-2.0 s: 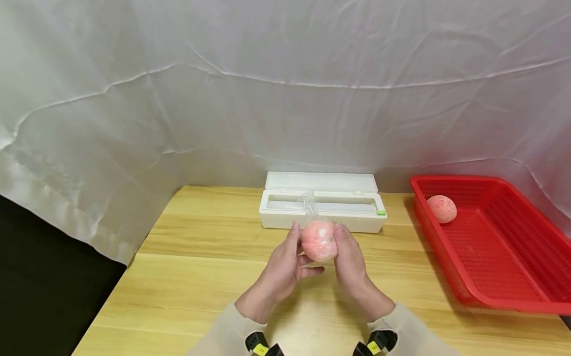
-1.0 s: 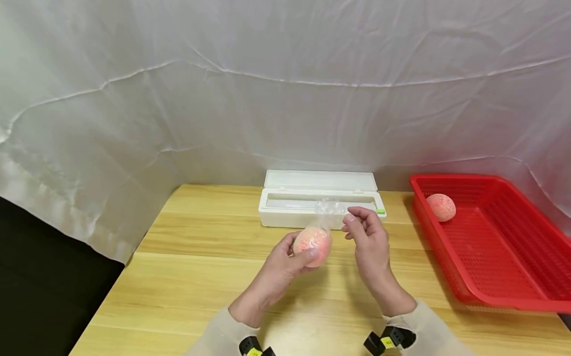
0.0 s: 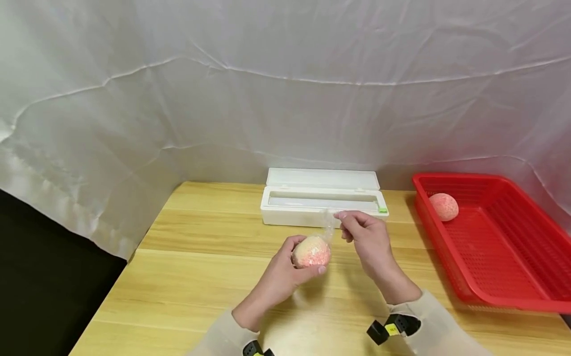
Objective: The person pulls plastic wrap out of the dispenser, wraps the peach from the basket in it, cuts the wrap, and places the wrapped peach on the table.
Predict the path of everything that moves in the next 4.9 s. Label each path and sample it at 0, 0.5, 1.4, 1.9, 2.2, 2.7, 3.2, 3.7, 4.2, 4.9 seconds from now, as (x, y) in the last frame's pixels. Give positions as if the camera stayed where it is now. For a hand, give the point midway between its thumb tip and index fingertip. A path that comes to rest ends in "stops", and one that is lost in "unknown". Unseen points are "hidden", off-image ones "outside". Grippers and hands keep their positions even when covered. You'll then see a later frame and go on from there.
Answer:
left hand: (317, 251) (321, 255) (328, 254) (318, 237) (320, 238) (324, 247) (318, 250) (320, 247) (318, 253) (327, 253)

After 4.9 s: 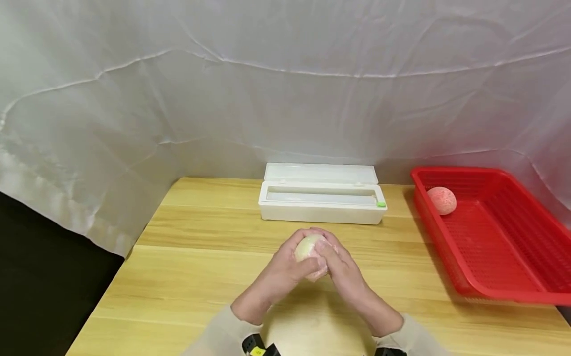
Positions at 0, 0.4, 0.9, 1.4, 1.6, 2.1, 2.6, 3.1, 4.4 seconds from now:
pink and yellow peach in plastic wrap: (311, 255) (314, 254) (314, 253) (316, 254) (315, 253) (316, 251) (318, 247) (313, 235) (317, 242)
left hand: (326, 248) (325, 238) (316, 220) (328, 229) (324, 229) (321, 229) (321, 224) (314, 223) (322, 235)
right hand: (314, 236) (320, 230) (319, 227) (322, 236) (319, 230) (320, 230) (323, 226) (324, 216) (325, 226)

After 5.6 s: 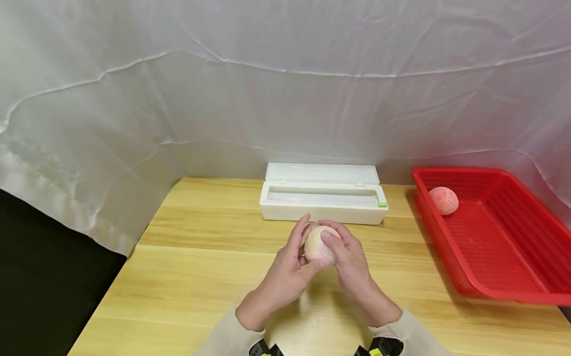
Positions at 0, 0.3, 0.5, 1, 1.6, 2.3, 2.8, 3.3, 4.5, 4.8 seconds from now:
pink and yellow peach in plastic wrap: (321, 245) (321, 250) (323, 252) (326, 245) (319, 243) (318, 245) (316, 244) (314, 234) (303, 244) (306, 244)
left hand: (320, 237) (329, 245) (331, 244) (324, 236) (316, 228) (318, 232) (317, 231) (302, 215) stops
right hand: (323, 227) (322, 229) (323, 229) (330, 223) (325, 219) (322, 222) (324, 221) (316, 229) (307, 239) (303, 240)

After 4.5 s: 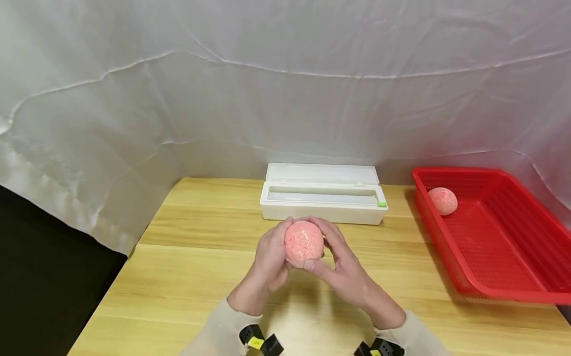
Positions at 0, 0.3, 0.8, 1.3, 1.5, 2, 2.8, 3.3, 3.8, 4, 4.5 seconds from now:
pink and yellow peach in plastic wrap: (303, 243) (307, 243) (307, 238) (310, 251) (315, 251) (325, 240) (311, 233) (315, 241) (308, 249) (284, 241) (231, 225)
left hand: (302, 220) (303, 217) (297, 213) (315, 229) (315, 227) (327, 236) (312, 234) (314, 240) (312, 247) (288, 240) (233, 222)
right hand: (308, 238) (304, 239) (306, 242) (317, 226) (324, 226) (334, 220) (316, 226) (318, 238) (314, 243) (320, 244) (325, 256)

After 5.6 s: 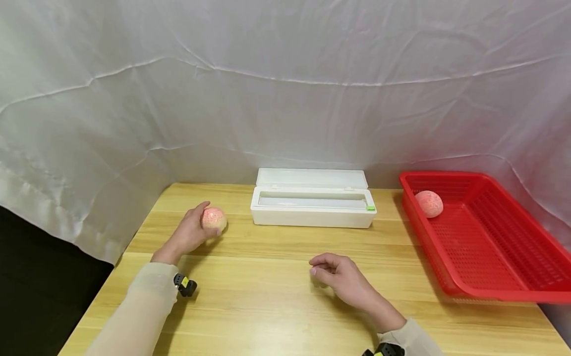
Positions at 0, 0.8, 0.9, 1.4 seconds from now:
left hand: (216, 215) (238, 206) (249, 207) (272, 206)
right hand: (312, 266) (344, 227) (348, 220) (352, 210)

